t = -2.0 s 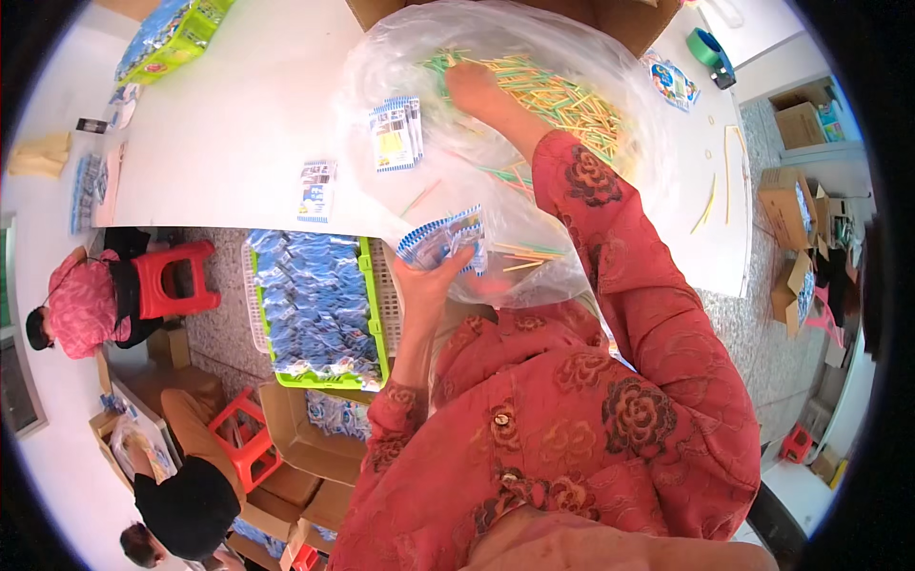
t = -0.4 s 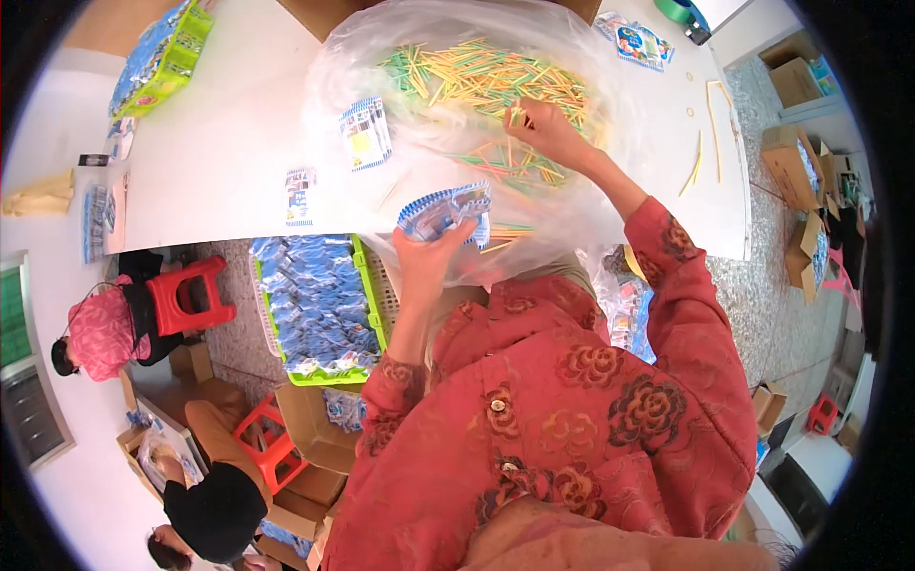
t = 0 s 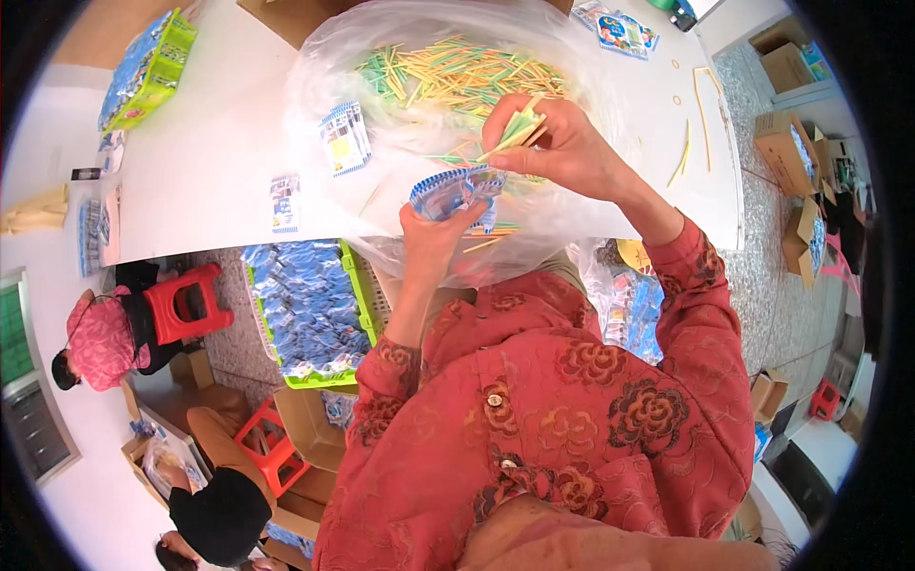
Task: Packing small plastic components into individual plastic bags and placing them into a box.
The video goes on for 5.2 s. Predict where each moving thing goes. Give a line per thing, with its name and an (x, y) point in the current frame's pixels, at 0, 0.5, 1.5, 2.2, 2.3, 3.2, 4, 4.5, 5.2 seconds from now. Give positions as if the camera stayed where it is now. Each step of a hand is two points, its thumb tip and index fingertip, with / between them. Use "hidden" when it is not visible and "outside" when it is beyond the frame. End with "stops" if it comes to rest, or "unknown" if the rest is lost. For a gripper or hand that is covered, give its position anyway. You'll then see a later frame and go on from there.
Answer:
stack of blue-and-white plastic bags: (457, 193) (458, 188) (456, 175) (371, 204) (358, 217) (361, 224) (389, 222) (381, 225) (402, 230)
small blue-and-white plastic bag: hidden hidden hidden (423, 176) (416, 156) (340, 147) stops
bunch of colored plastic sticks: (518, 130) (514, 139) hidden (430, 187) (421, 165) hidden hidden hidden hidden
left hand: (480, 206)/(466, 181) (483, 198)/(474, 177) (487, 188)/(471, 158) (393, 203)/(383, 184) (357, 216)/(352, 199) (369, 224)/(366, 211) (409, 229)/(397, 207) (410, 230)/(388, 206) (428, 240)/(403, 212)
right hand: (494, 157)/(497, 146) (498, 167)/(496, 155) (485, 145)/(457, 141) (448, 153)/(443, 161) (433, 128)/(431, 137) (371, 205)/(383, 194) (407, 201)/(411, 188) (414, 215)/(401, 192) (442, 385)/(431, 365)

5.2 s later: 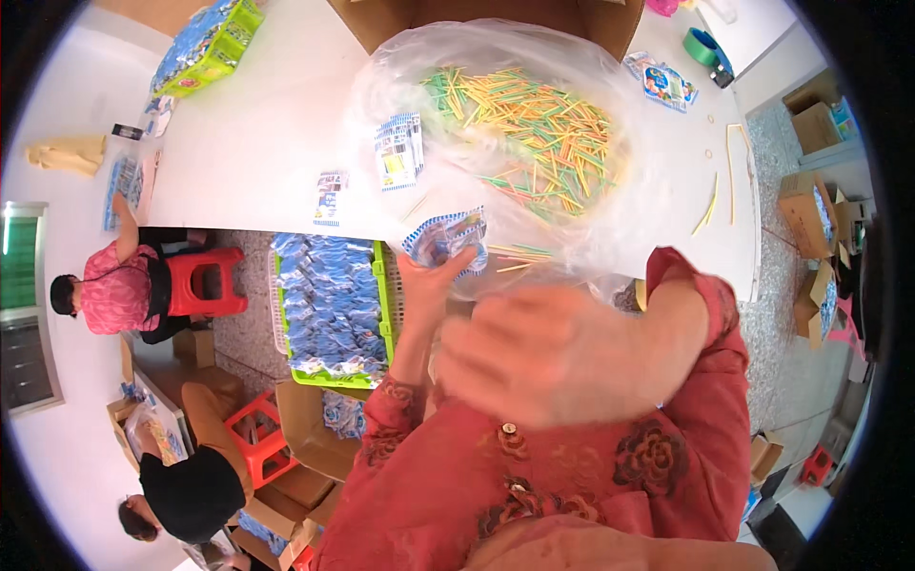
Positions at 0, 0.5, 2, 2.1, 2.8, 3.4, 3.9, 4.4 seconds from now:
stack of blue-and-white plastic bags: (446, 238) (433, 243) (415, 249) (416, 249) (425, 250) (429, 249) (442, 243) (481, 222)
bunch of colored plastic sticks: hidden hidden hidden (513, 103) (512, 120) (525, 125) (541, 126) (578, 110)
left hand: (469, 252)/(449, 222) (453, 255)/(433, 225) (437, 255)/(417, 228) (436, 256)/(416, 228) (444, 258)/(425, 231) (447, 259)/(428, 232) (462, 253)/(441, 223) (503, 232)/(489, 209)
right hand: (478, 375)/(474, 353) (442, 372)/(444, 343) (508, 114)/(509, 112) (511, 112)/(514, 111) (510, 126)/(508, 120) (508, 122)/(505, 113) (527, 117)/(516, 115) (554, 96)/(532, 87)

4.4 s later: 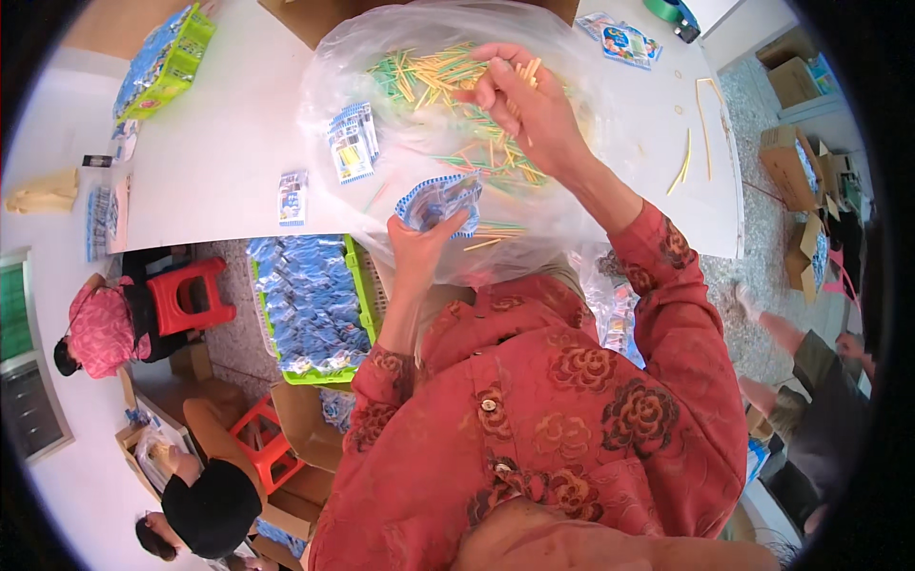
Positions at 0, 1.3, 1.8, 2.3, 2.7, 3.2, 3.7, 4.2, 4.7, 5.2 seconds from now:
stack of blue-and-white plastic bags: (439, 204) (484, 186) (498, 146) (497, 139) (503, 151) (492, 146) (471, 152) (437, 161) (430, 187) (398, 198)
small blue-and-white plastic bag: hidden hidden hidden hidden hidden hidden (499, 148) (494, 148) (471, 170) (438, 171)
bunch of colored plastic sticks: (525, 77) (513, 133) (516, 99) (517, 102) (519, 120) (511, 133) (502, 146) (492, 162) (468, 182) (439, 185)
left hand: (462, 212)/(447, 190) (506, 201)/(496, 176) (518, 161)/(509, 137) (514, 153)/(506, 133) (519, 164)/(510, 142) (513, 160)/(503, 137) (495, 163)/(487, 143) (463, 167)/(457, 147) (474, 195)/(464, 177) (440, 198)/(428, 181)
right hand: (496, 65)/(472, 60) (480, 112)/(457, 128) (498, 86)/(472, 102) (520, 83)/(500, 81) (537, 54)/(515, 35) (532, 87)/(508, 68) (521, 126)/(510, 121) (509, 138)/(504, 129) (487, 160)/(482, 152) (451, 85)/(451, 86)

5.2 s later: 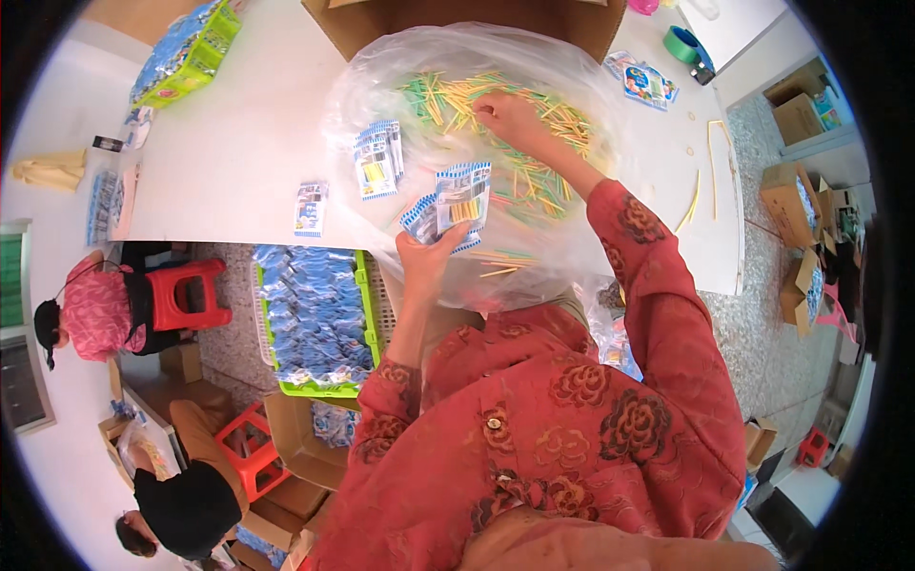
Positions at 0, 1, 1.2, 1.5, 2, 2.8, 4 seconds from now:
stack of blue-and-white plastic bags: (422, 220) (402, 225) (403, 222) (430, 211) (451, 210) (451, 213) (441, 215)
small blue-and-white plastic bag: (463, 197) (443, 200) (445, 197) (475, 190) (504, 194) (504, 202) (492, 197)
bunch of colored plastic sticks: (463, 211) (445, 213) (446, 211) (475, 203) (498, 208) (500, 214) (492, 214)
bunch of colored plastic sticks: hidden hidden (445, 90) (514, 74) (534, 129) (532, 155) hidden
left hand: (464, 224)/(452, 206) (445, 228)/(432, 207) (448, 225)/(436, 204) (473, 217)/(463, 196) (499, 222)/(488, 196) (499, 226)/(489, 201) (491, 228)/(479, 196)
right hand: (478, 112)/(478, 112) (439, 106)/(441, 99) (445, 105)/(454, 103) (506, 84)/(516, 87) (528, 143)/(522, 144) (525, 173)/(521, 169) (523, 176)/(511, 170)

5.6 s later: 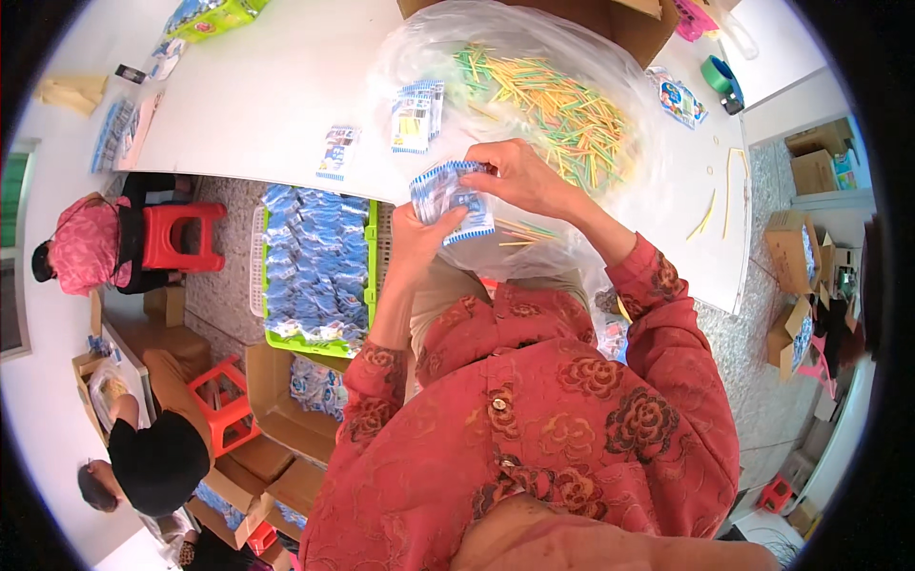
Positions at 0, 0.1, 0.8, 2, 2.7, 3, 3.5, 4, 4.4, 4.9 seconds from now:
stack of blue-and-white plastic bags: (450, 198) (449, 199) (451, 204) (443, 201) (448, 201) (449, 203) (453, 203) (466, 196) (488, 193) (540, 179)
bunch of colored plastic sticks: hidden hidden hidden hidden hidden hidden (533, 76) (558, 128) (570, 136) (634, 123)
left hand: (463, 213)/(455, 191) (462, 213)/(454, 190) (474, 216)/(464, 196) (459, 212)/(450, 192) (464, 214)/(456, 192) (465, 215)/(457, 193) (469, 217)/(461, 194) (482, 214)/(464, 170) (503, 207)/(494, 179) (551, 195)/(545, 170)
right hand: (464, 182)/(472, 176) (467, 187)/(472, 178) (481, 214)/(480, 201) (530, 81)/(522, 70) (510, 75)/(513, 71) (504, 76)/(504, 74) (525, 83)/(524, 78) (559, 133)/(559, 128) (567, 141)/(568, 138) (626, 120)/(617, 116)

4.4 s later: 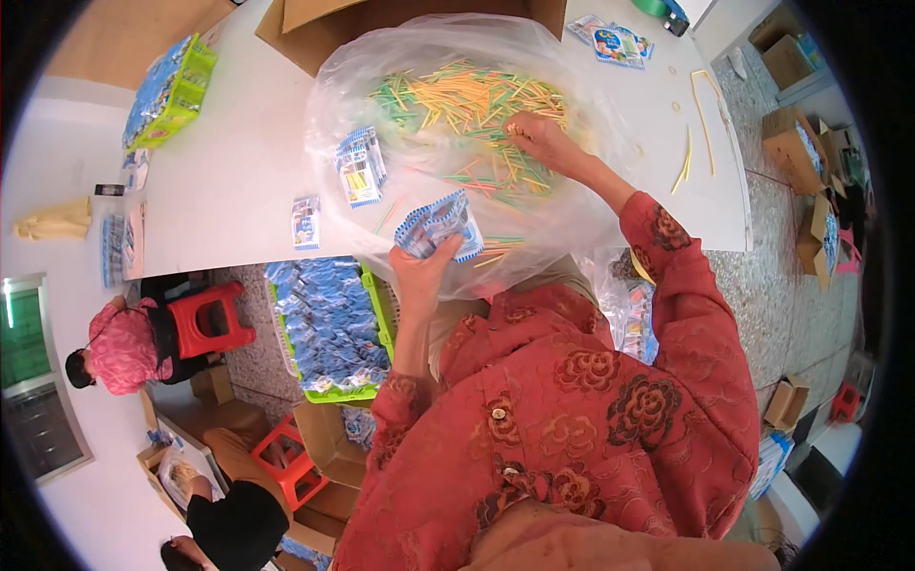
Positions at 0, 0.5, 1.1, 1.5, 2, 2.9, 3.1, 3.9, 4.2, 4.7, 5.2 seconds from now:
stack of blue-and-white plastic bags: (437, 227) (485, 193) (497, 194) (492, 196) (496, 193) (504, 180) (491, 178) (409, 213) (356, 267) (354, 287) (387, 258)
small blue-and-white plastic bag: hidden hidden hidden hidden hidden hidden hidden (501, 138) (431, 173) (354, 177) (335, 198)
bunch of colored plastic sticks: (513, 128) (567, 94) (556, 141) (550, 141) (553, 140) (523, 142) (524, 136) (508, 156) (434, 183) (354, 184) (333, 207)
left hand: (456, 236)/(440, 211) (501, 205)/(489, 182) (511, 205)/(499, 181) (503, 204)/(492, 196) (504, 201)/(493, 196) (522, 192)/(512, 170) (517, 192)/(505, 167) (412, 214)/(403, 198) (356, 266)/(347, 253) (359, 286)/(350, 276) (399, 261)/(391, 247)
right hand: (511, 135)/(512, 131) (555, 95)/(545, 94) (547, 143)/(534, 140) (541, 140)/(529, 138) (535, 150)/(532, 144) (531, 143)/(516, 129) (536, 132)/(515, 118) (514, 125)/(510, 124) (439, 147)/(438, 143) (362, 157)/(360, 144) (394, 238)/(399, 230)

